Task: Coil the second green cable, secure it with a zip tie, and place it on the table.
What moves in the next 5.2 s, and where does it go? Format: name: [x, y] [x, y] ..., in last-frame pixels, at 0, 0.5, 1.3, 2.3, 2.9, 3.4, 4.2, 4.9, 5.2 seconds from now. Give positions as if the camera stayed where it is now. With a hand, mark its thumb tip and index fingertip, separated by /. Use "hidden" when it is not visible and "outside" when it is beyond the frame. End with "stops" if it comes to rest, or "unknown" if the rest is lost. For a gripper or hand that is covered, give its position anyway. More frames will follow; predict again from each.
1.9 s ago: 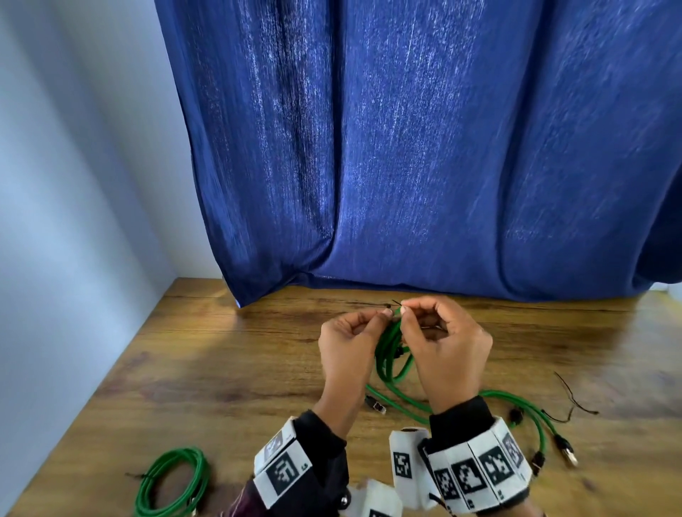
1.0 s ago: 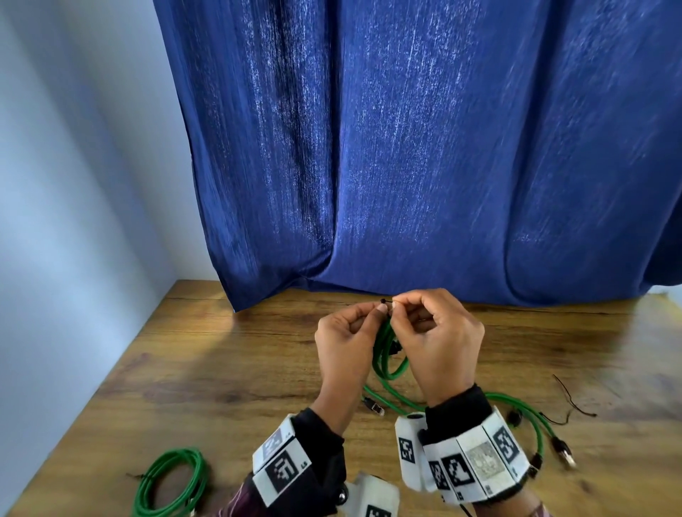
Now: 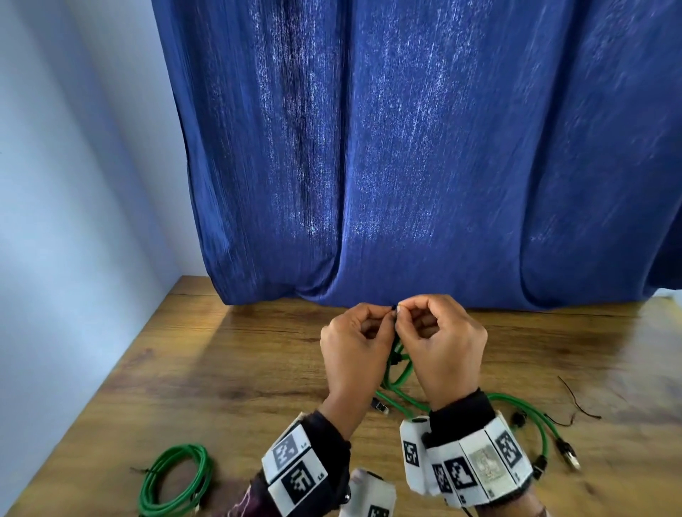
green cable: [393, 350] [389, 344] [386, 346] [381, 344] [382, 349] [381, 351] [429, 347] [478, 383] [488, 388]
black zip tie: [394, 309] [391, 308] [388, 302] [382, 302] [380, 307] [381, 306] [434, 293] [474, 322] [482, 325]
left hand: [393, 312]/[397, 312] [389, 306]/[394, 308] [385, 305]/[390, 306] [380, 304]/[383, 304] [379, 307]/[383, 308] [380, 310]/[386, 309] [423, 299]/[434, 298] [467, 324]/[480, 327] [479, 327]/[497, 331]
right hand: [402, 306]/[402, 309] [404, 305]/[405, 308] [398, 300]/[398, 303] [392, 301]/[393, 305] [390, 305]/[391, 307] [387, 304]/[389, 306] [447, 295]/[449, 295] [487, 321]/[488, 326] [490, 325]/[495, 328]

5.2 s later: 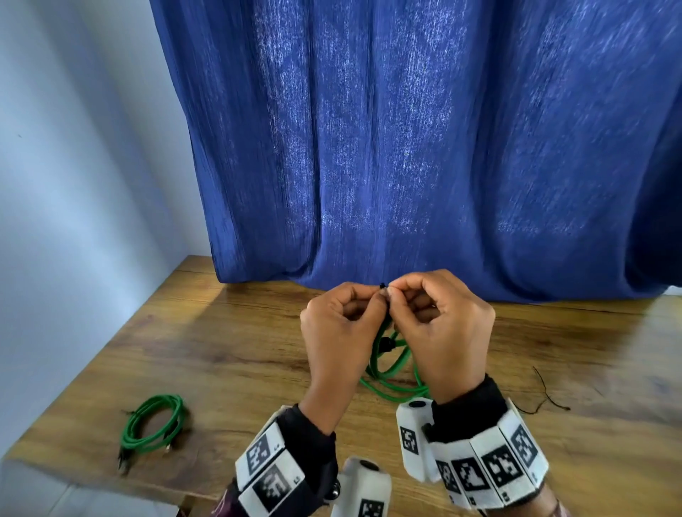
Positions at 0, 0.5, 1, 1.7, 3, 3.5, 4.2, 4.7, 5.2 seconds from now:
green cable: [382, 343] [389, 343] [389, 352] [387, 351] [390, 351] [392, 350] [403, 355] [406, 362] [391, 370]
black zip tie: [384, 287] [391, 290] [394, 294] [390, 292] [393, 293] [396, 291] [404, 298] [407, 305] [393, 305]
left hand: [384, 291]/[393, 292] [396, 294]/[399, 294] [393, 298]/[400, 299] [391, 296]/[399, 296] [388, 297]/[397, 299] [393, 294]/[400, 294] [410, 300]/[408, 302] [412, 310]/[412, 313] [394, 307]/[397, 307]
right hand: [391, 287]/[393, 290] [399, 291]/[399, 295] [404, 292]/[404, 297] [397, 293]/[400, 297] [402, 289]/[404, 293] [402, 290]/[404, 294] [411, 300]/[412, 303] [415, 302]/[415, 309] [401, 300]/[401, 306]

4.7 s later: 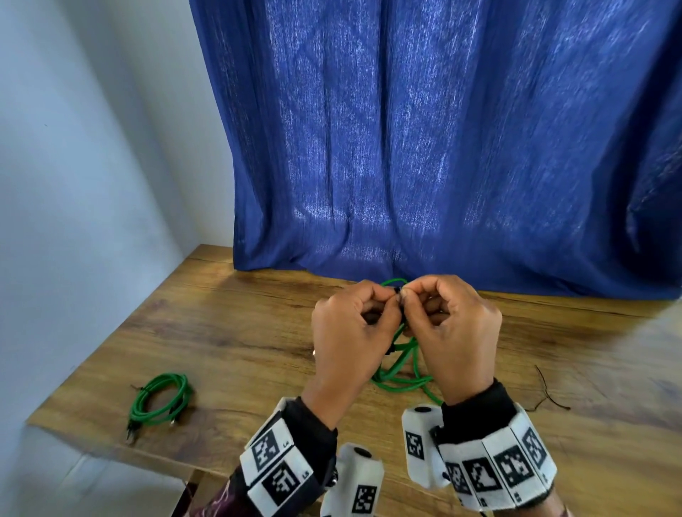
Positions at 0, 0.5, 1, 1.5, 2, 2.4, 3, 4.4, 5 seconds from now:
green cable: [394, 345] [381, 353] [370, 345] [366, 347] [368, 349] [366, 350] [358, 353] [355, 348] [367, 346]
black zip tie: [399, 291] [385, 291] [373, 285] [370, 286] [371, 288] [368, 292] stops
left hand: [402, 295]/[403, 299] [387, 293]/[390, 293] [376, 290]/[382, 292] [372, 290]/[380, 292] [375, 291]/[381, 291] [370, 297]/[373, 297] [367, 301]/[367, 303] [365, 298]/[367, 291] [362, 301]/[368, 295]
right hand: [407, 288]/[406, 295] [393, 286]/[393, 292] [382, 285]/[384, 290] [377, 289]/[379, 293] [378, 291]/[380, 294] [376, 291]/[378, 297] [370, 292]/[372, 298] [372, 292]/[372, 295] [369, 297]/[364, 280]

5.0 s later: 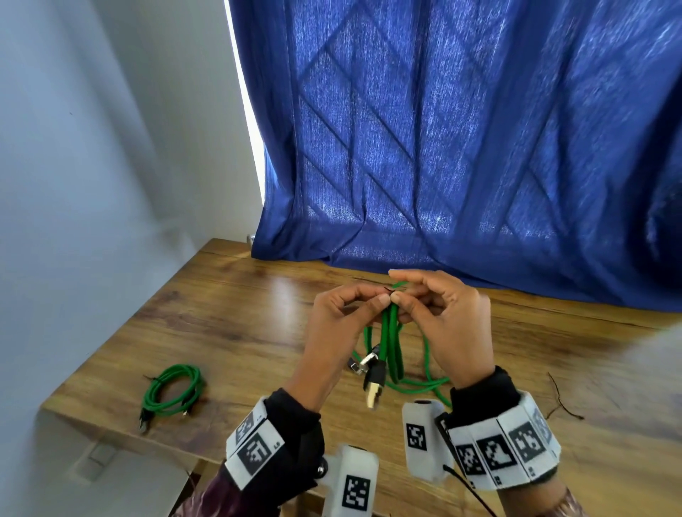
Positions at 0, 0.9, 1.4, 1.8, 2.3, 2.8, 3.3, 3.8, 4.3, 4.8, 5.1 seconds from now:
green cable: [390, 343] [390, 358] [388, 350] [388, 367] [403, 358] [396, 321] [364, 314] [263, 308] [224, 320] [231, 327] [231, 327]
black zip tie: [388, 290] [397, 307] [400, 297] [400, 309] [405, 308] [370, 285] [337, 287] [243, 295] [208, 312] [213, 317] [213, 317]
left hand: [385, 298]/[392, 293] [388, 312]/[399, 307] [408, 301]/[401, 306] [398, 318]/[390, 324] [409, 309]/[405, 310] [374, 286]/[374, 291] [334, 289]/[345, 287] [243, 306]/[245, 302] [202, 320]/[210, 317] [203, 306]/[211, 301] [239, 280]/[248, 276]
right hand: [392, 295]/[390, 278] [398, 296]/[402, 296] [401, 288]/[403, 290] [404, 292]/[406, 295] [404, 292]/[406, 292] [402, 296]/[404, 283] [383, 307]/[382, 306] [282, 308]/[286, 310] [244, 323]/[243, 328] [257, 317]/[264, 316] [318, 304]/[311, 302]

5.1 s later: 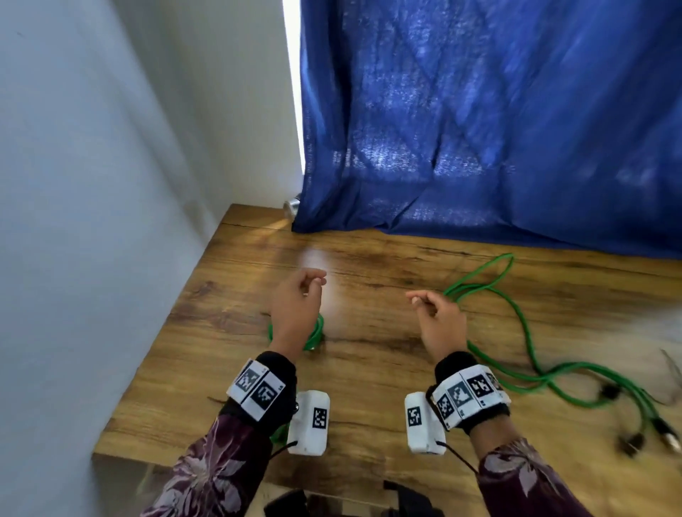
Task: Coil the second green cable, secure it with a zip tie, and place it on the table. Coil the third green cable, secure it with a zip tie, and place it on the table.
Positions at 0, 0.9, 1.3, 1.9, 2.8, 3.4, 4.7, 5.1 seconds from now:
green cable: [501, 368] [501, 368] [503, 368] [585, 354] [620, 248] [637, 276] [572, 245] [558, 293]
left hand: [314, 279]/[325, 273] [524, 362]/[521, 349] [523, 381]/[523, 365] outside/[664, 343] [570, 197]/[624, 189] [681, 263]/outside [598, 220]/[644, 236] [587, 228]/[629, 266]
right hand: [415, 300]/[404, 297] [626, 390]/[628, 369] [616, 394]/[631, 396] outside outside outside outside outside

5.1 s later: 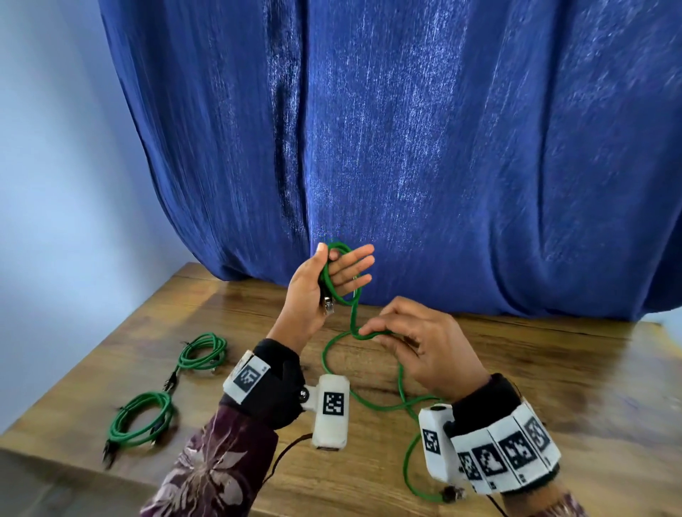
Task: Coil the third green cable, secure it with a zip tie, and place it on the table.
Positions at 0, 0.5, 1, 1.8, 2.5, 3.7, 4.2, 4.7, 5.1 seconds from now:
green cable: [352, 298] [385, 305] [380, 277] [358, 278] [394, 311] [401, 327] [394, 304] [400, 307] [411, 310]
left hand: [322, 242]/[336, 260] [388, 276]/[392, 314] [359, 249]/[355, 270] [327, 242]/[343, 257] [381, 267]/[389, 307] [402, 291]/[393, 311] [384, 275]/[382, 288] [391, 276]/[395, 292] [398, 278]/[400, 294]
right hand: [373, 335]/[359, 330] [386, 292]/[393, 283] [436, 282]/[436, 269] [391, 349]/[375, 333] [419, 279]/[409, 275] [414, 303]/[424, 292] [406, 309]/[418, 299] [406, 300]/[413, 303] [412, 296]/[419, 307]

